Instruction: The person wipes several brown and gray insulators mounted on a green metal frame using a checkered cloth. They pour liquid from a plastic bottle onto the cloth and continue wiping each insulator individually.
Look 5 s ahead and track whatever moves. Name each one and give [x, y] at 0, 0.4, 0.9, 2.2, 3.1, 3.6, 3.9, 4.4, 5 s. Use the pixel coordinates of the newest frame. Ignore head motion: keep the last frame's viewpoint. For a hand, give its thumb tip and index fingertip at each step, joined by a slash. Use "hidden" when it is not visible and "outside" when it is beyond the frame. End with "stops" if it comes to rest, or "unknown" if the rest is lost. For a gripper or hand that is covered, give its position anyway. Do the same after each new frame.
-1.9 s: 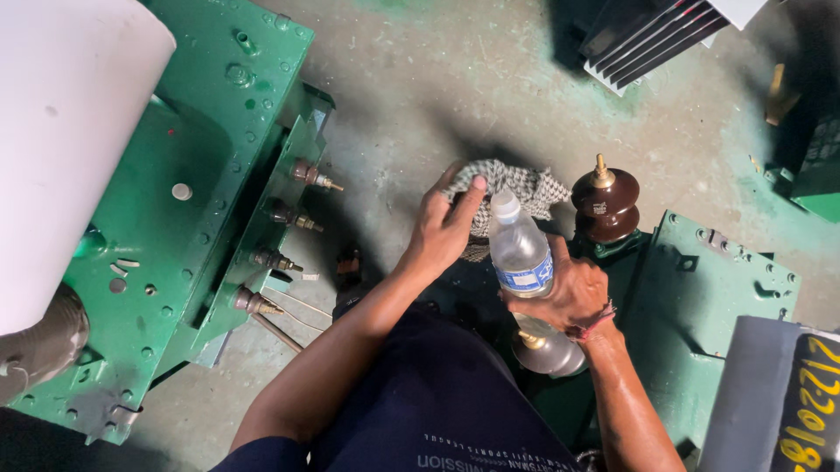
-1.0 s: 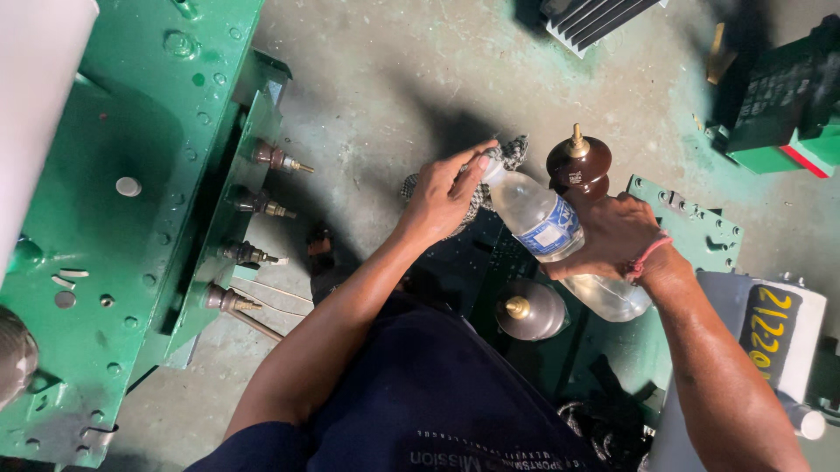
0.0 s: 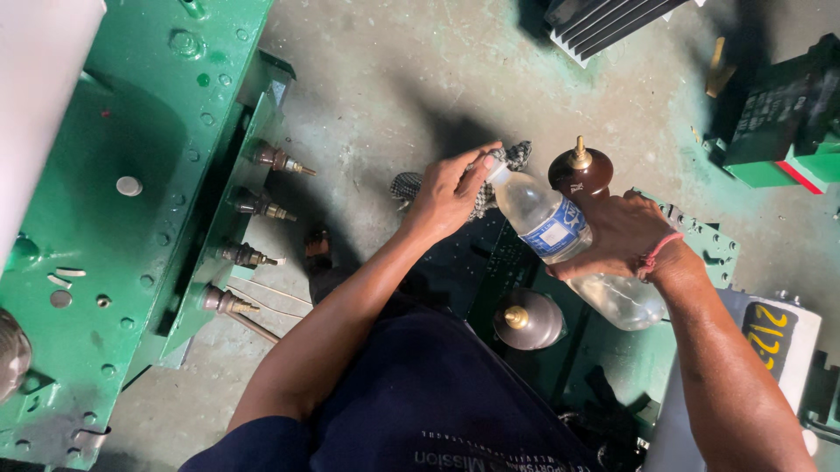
clear plastic bottle with blue label: [574, 245] [577, 244] [577, 243] [498, 202] [444, 231] [426, 223] [417, 228] [457, 247] [456, 268]
black and white checkered cloth: [475, 194] [479, 194] [474, 190] [439, 161] [230, 233] [237, 227] [307, 190] [346, 238] [237, 285]
small white bottle cap: [129, 186] [129, 186] [129, 186] [129, 186] [131, 165] [133, 152] [361, 179] [464, 224] [339, 254]
left hand: [492, 158]/[498, 145] [495, 157]/[501, 143] [496, 154]/[500, 142] [504, 138]/[516, 114] [143, 159]/[82, 149] [177, 150]/[155, 146] [369, 202]/[369, 177] [446, 236]/[444, 203] [382, 265]/[374, 216]
right hand: [558, 280]/[560, 203] [556, 278]/[563, 212] [559, 277]/[563, 203] [476, 230]/[518, 180] [426, 262]/[444, 216] [405, 255]/[419, 212] [404, 247]/[424, 201] [452, 284]/[471, 216] [477, 297]/[428, 244]

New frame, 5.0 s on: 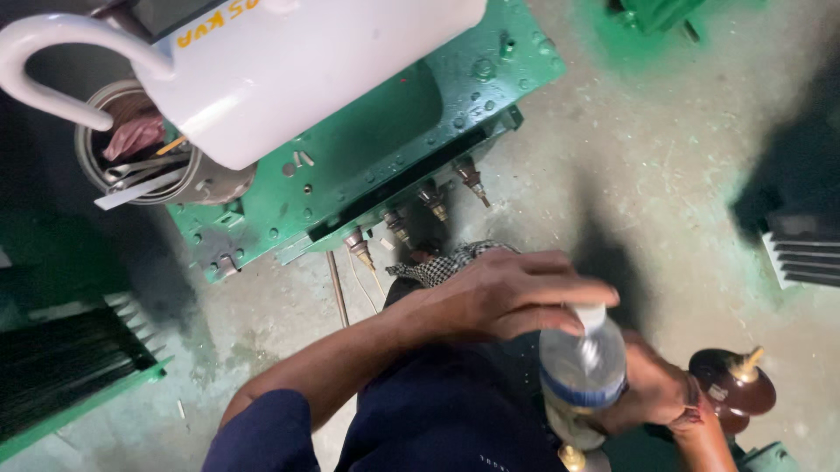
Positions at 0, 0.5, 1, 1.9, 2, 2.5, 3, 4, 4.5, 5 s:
clear plastic bottle with blue label: [583, 378] [423, 117] [430, 132] stops
black and white checkered cloth: [446, 265] [419, 279] [443, 295] [503, 471] outside outside outside [513, 444] [486, 469] outside
small white bottle cap: [589, 312] [428, 79] hidden hidden hidden hidden hidden hidden hidden hidden
left hand: [562, 334]/[585, 294] [434, 292]/[432, 262] [430, 302]/[440, 292] outside/[617, 469] outside [529, 471]/outside outside [540, 426]/[509, 431] outside [512, 461]/[552, 463]
right hand: [581, 416]/[567, 338] [397, 148]/[435, 92] [426, 185]/[463, 161] outside/[493, 457] outside/[486, 457] outside/[473, 463] outside/[495, 465] [541, 464]/[527, 461] [462, 461]/[444, 471] outside

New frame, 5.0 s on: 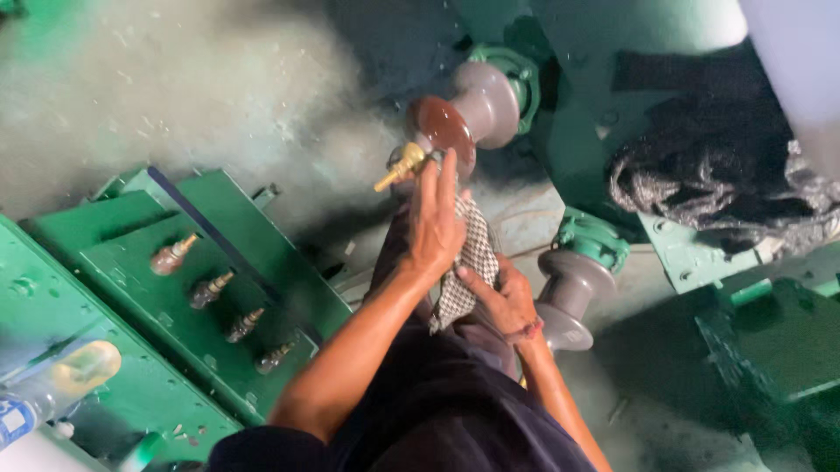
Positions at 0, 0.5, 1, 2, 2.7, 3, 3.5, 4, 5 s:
black and white checkered cloth: [466, 262] [524, 241] [492, 247] [465, 241] [512, 254] [471, 245] [445, 232] [458, 230] [460, 250]
left hand: [461, 205]/[453, 159] [504, 197]/[480, 156] [475, 164]/[466, 115] [453, 149]/[446, 100] [477, 192]/[449, 177] [410, 161]/[419, 148] [459, 162]/[444, 145] [435, 153]/[439, 162] [429, 162]/[471, 166]
right hand: [463, 273]/[473, 259] [523, 294]/[563, 276] [497, 276]/[535, 269] [470, 256]/[495, 247] [507, 282]/[513, 261] [494, 277]/[506, 262] [443, 247]/[471, 229] [456, 249]/[486, 234] [475, 272]/[481, 263]

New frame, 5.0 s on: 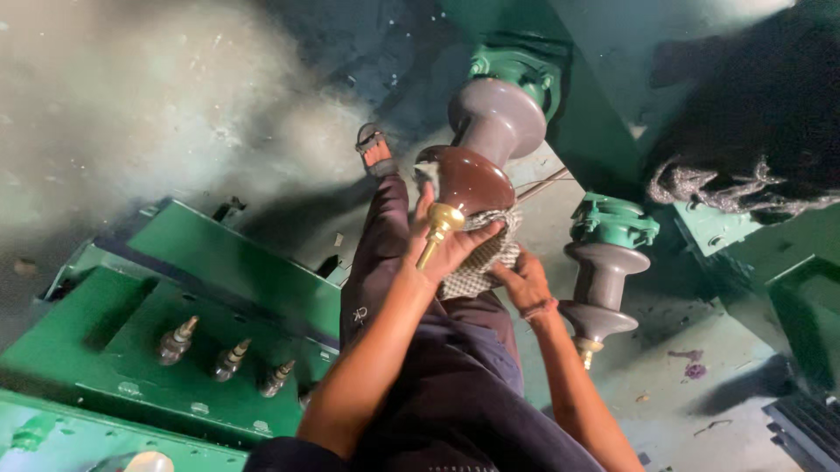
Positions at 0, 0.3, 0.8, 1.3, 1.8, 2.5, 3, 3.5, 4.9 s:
black and white checkered cloth: [479, 256] [524, 241] [399, 148] [414, 206] [528, 238] [483, 220] [482, 230] [483, 189] [506, 229]
left hand: [436, 184]/[479, 173] [416, 178]/[451, 163] [470, 200]/[485, 173] [477, 154]/[466, 146] [507, 197]/[503, 194] [468, 66]/[449, 68] [450, 129]/[382, 68] [455, 130]/[426, 124] [464, 174]/[497, 153]
right hand: [492, 265]/[493, 250] [535, 259]/[544, 242] [395, 220]/[404, 183] [411, 214]/[408, 201] [533, 287]/[526, 268] [517, 248]/[511, 244] [505, 286]/[523, 278] [514, 257]/[527, 245] [516, 316]/[537, 309]

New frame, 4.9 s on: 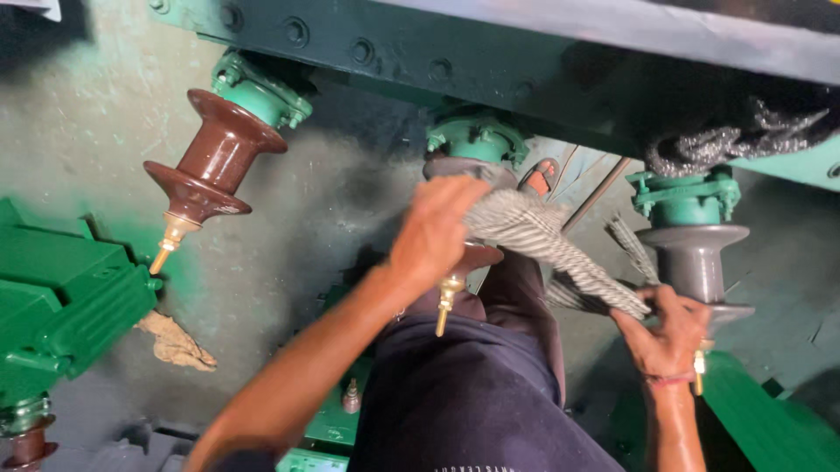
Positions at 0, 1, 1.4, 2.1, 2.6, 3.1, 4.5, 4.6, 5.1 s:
black and white checkered cloth: [545, 243] [491, 253] [493, 196] [501, 226] [445, 297] [441, 222] [495, 197] stops
left hand: [462, 225]/[482, 194] [399, 230]/[447, 225] [462, 196]/[447, 209] [469, 235]/[433, 208] [425, 197]/[423, 184] [408, 236]/[483, 224] [460, 199]/[498, 209] [452, 199]/[482, 207] [447, 182]/[489, 192]
right hand: [612, 315]/[635, 301] [508, 298]/[519, 285] [510, 250]/[531, 246] [513, 256]/[536, 250] [428, 420]/[444, 399] [392, 369]/[396, 342] [441, 306]/[459, 300] [442, 306]/[462, 301] [432, 296]/[457, 295]

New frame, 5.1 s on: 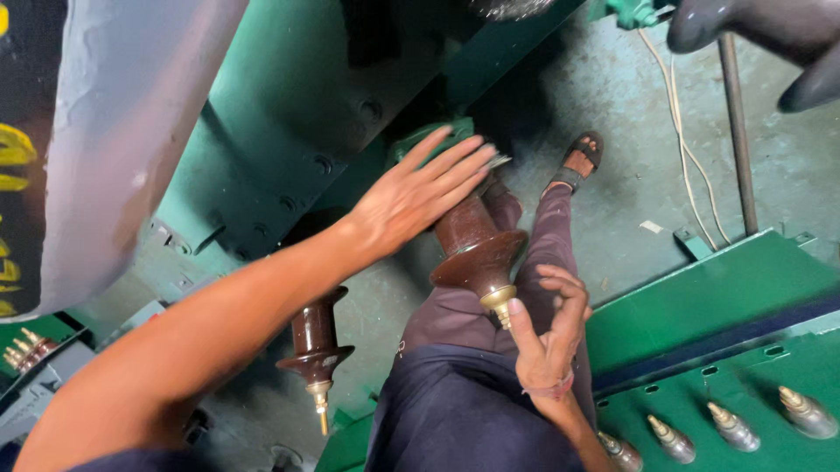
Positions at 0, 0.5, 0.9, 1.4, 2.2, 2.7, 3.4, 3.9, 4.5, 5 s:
black and white checkered cloth: [493, 163] [491, 158] [446, 164] [406, 307] [440, 284] [550, 249] [514, 239] [528, 229] [510, 232] [500, 242]
left hand: [439, 199]/[483, 168] [447, 197]/[491, 157] [401, 208]/[420, 172] [358, 261]/[355, 242] [420, 202]/[416, 196] [474, 142]/[456, 149] [435, 176]/[447, 189] [490, 150]/[458, 169] [476, 173]/[452, 163] [468, 166]/[453, 168]
right hand: [515, 303]/[542, 281] [518, 304]/[541, 286] [516, 292]/[541, 283] [400, 371]/[406, 334] [429, 328]/[442, 295] [578, 171]/[558, 160] [529, 213]/[536, 213] [502, 227]/[543, 229] [519, 239]/[572, 229] [484, 262]/[485, 239]

